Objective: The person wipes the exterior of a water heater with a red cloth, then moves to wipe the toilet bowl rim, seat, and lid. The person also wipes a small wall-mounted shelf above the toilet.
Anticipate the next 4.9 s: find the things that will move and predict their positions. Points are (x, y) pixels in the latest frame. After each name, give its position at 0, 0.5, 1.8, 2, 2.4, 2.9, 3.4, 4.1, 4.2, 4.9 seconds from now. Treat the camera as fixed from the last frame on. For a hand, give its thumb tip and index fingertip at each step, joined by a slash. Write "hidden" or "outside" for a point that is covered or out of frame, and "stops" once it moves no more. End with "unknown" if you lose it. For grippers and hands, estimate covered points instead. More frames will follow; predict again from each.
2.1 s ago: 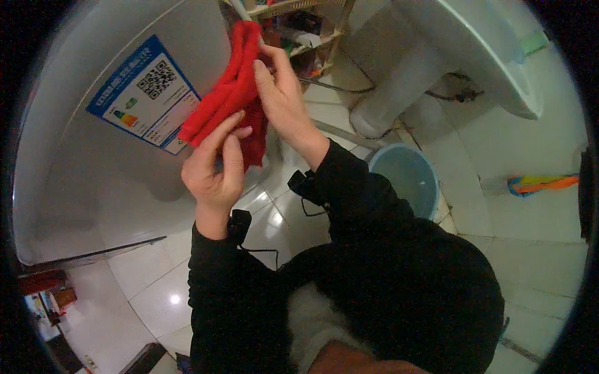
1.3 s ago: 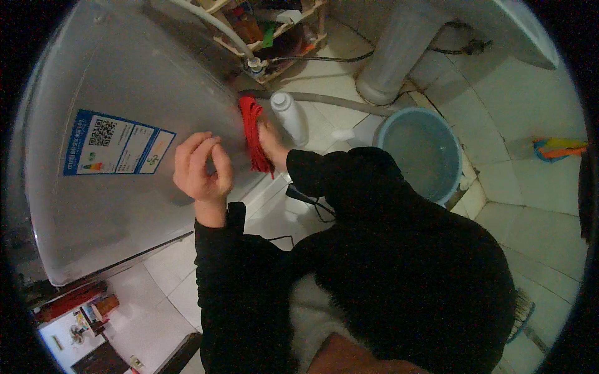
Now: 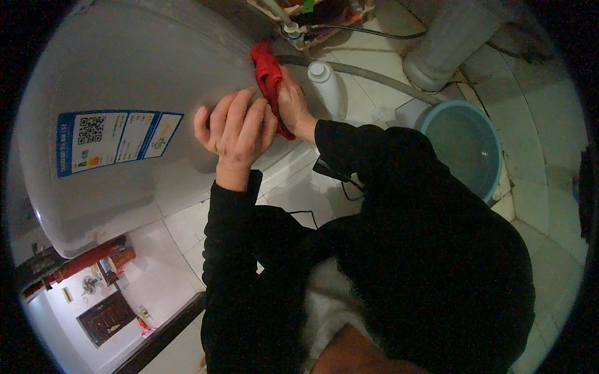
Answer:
red cloth: (268, 79) (299, 107) (247, 77) (267, 70) (263, 81) (274, 71) (230, 85) (260, 73) (232, 83) (291, 87)
left hand: (262, 103)/(263, 102) (258, 105)/(259, 101) (213, 124)/(211, 104) (214, 122)/(213, 102) (214, 121)/(212, 100) (216, 122)/(214, 102) (224, 124)/(221, 104) (205, 130)/(198, 110) (202, 130)/(198, 110) (200, 126)/(198, 107)
right hand: (278, 76)/(272, 69) (299, 90)/(292, 94) (247, 86)/(250, 52) (262, 72)/(261, 58) (257, 88)/(257, 64) (267, 68)/(264, 65) (232, 125)/(240, 54) (254, 86)/(255, 54) (244, 97)/(243, 57) (289, 75)/(290, 76)

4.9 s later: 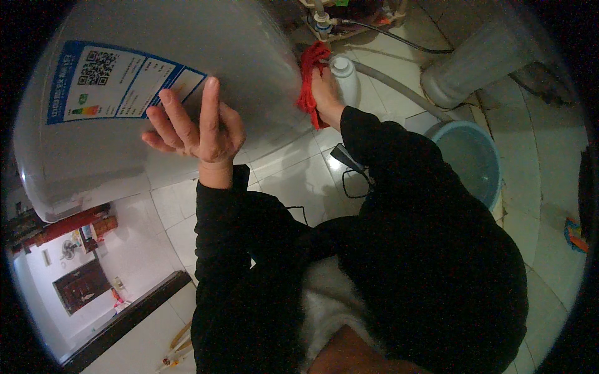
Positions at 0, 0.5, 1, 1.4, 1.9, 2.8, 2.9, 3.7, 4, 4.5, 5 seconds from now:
red cloth: (311, 79) (299, 67) (296, 64) (289, 56) (314, 95) (287, 56) (263, 60) (213, 58) (275, 42) (258, 43) (254, 48)
left hand: (213, 101)/(217, 78) (205, 109)/(208, 85) stops
right hand: (312, 67)/(311, 69) (290, 61)/(293, 45) (292, 58)/(297, 46) (276, 71)/(286, 40) (313, 77)/(304, 84) (286, 69)/(285, 51) (263, 81)/(267, 42) (218, 42)/outside (253, 19)/outside (247, 1)/outside (244, 17)/outside

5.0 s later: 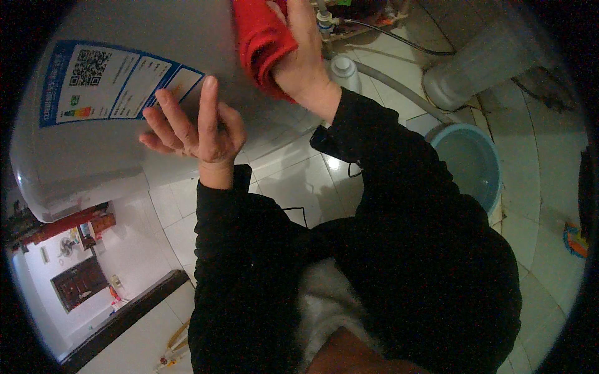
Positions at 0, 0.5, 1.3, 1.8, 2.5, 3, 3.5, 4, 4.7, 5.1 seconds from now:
red cloth: (261, 44) (258, 44) (190, 77) (198, 79) (177, 109) (99, 175) (110, 162) (120, 179) (152, 178) (172, 179)
left hand: (215, 102)/(215, 78) (215, 102)/(213, 78) (221, 102)/(204, 82) (200, 122)/(180, 107) (228, 184)/(150, 147) (134, 154)/(77, 201) (157, 146)/(93, 175) (154, 165)/(106, 186) (158, 175)/(147, 179) (178, 179)/(164, 182)
right hand: (253, 12)/outside (258, 5)/outside (207, 102)/(203, 37) (205, 147)/(173, 132) (212, 185)/(189, 176) (220, 87)/(210, 32) (227, 86)/(217, 32) (238, 76)/(220, 38) (213, 127)/(184, 126) (218, 129)/(190, 127)

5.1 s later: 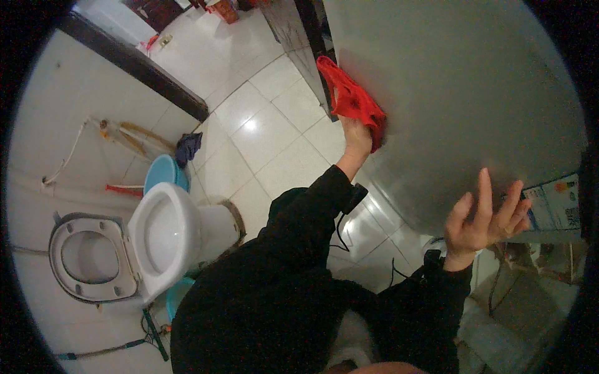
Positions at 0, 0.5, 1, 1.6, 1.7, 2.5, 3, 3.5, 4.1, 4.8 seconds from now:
red cloth: (356, 99) (358, 104) (360, 105) (359, 105) (359, 106) (384, 109) (377, 110) (355, 110) (398, 127) (353, 118)
left hand: (361, 109)/(345, 87) (374, 108)/(356, 93) (380, 111)/(363, 96) (380, 114)/(360, 102) (381, 112)/(361, 100) (398, 127)/(370, 92) (386, 128)/(366, 97) (365, 119)/(354, 102) (413, 139)/(382, 98) (351, 114)/(351, 108)
right hand: (471, 192)/(481, 171) (471, 196)/(475, 176) (470, 196)/(471, 179) (468, 190)/(469, 175) (467, 190)/(468, 176) (469, 188)/(469, 174) (469, 190)/(469, 177) (469, 190)/(468, 176) (463, 189)/(460, 179) (458, 183)/(454, 170)

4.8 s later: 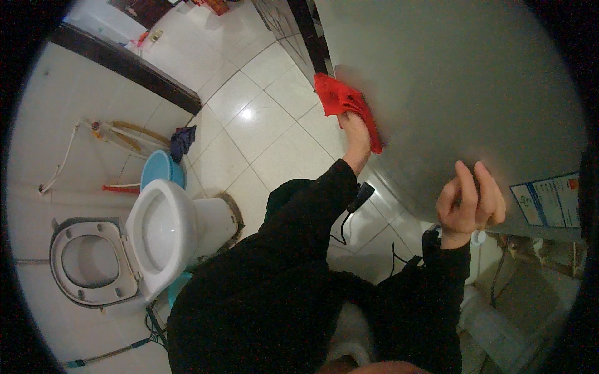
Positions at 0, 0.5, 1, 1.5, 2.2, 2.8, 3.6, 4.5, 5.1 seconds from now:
red cloth: (348, 105) (406, 111) (407, 112) (406, 112) (355, 113) (357, 139) (362, 148) (448, 201) (468, 233)
left hand: (346, 100)/(347, 94) (430, 144)/(397, 93) (413, 134)/(394, 102) (419, 128)/(385, 84) (354, 99)/(347, 89) (356, 125)/(370, 126) (388, 148)/(403, 155) (452, 197)/(458, 200) (435, 209)/(437, 196)
right hand: (461, 176)/(457, 163) (459, 179)/(457, 167) (457, 181)/(455, 169) (458, 181)/(454, 167) (458, 174)/(455, 165) (458, 165)/(453, 158) (432, 136)/(429, 124) (451, 199)/(468, 184) (474, 226)/(488, 226)

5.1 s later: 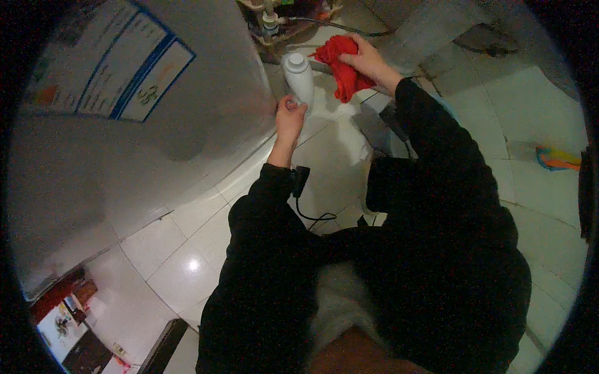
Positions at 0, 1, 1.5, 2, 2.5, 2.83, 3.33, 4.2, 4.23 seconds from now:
red cloth: (343, 65) (353, 127) (372, 146) (382, 156) (383, 149) (444, 37) (405, 61) (394, 63) (397, 65)
white plastic bottle: (299, 79) (294, 76) (295, 77) (289, 80) (278, 76) stops
blue plastic basin with water: (442, 125) (442, 125) (441, 138) (441, 145) (433, 152) stops
left hand: (307, 102)/(293, 96) (295, 108)/(283, 101) (295, 107)/(284, 99) (293, 106)/(282, 100) (288, 102)/(276, 96) (291, 109)/(274, 101) (293, 118)/(279, 107) (321, 128)/(315, 114) (321, 128)/(315, 114)
right hand: (336, 57)/(338, 37) (349, 132)/(341, 113) (367, 147)/(363, 137) (378, 156)/(374, 147) (381, 144)/(376, 124) (444, 49)/(461, 33) (399, 68)/(391, 58) (391, 71)/(382, 61) (393, 73)/(384, 62)

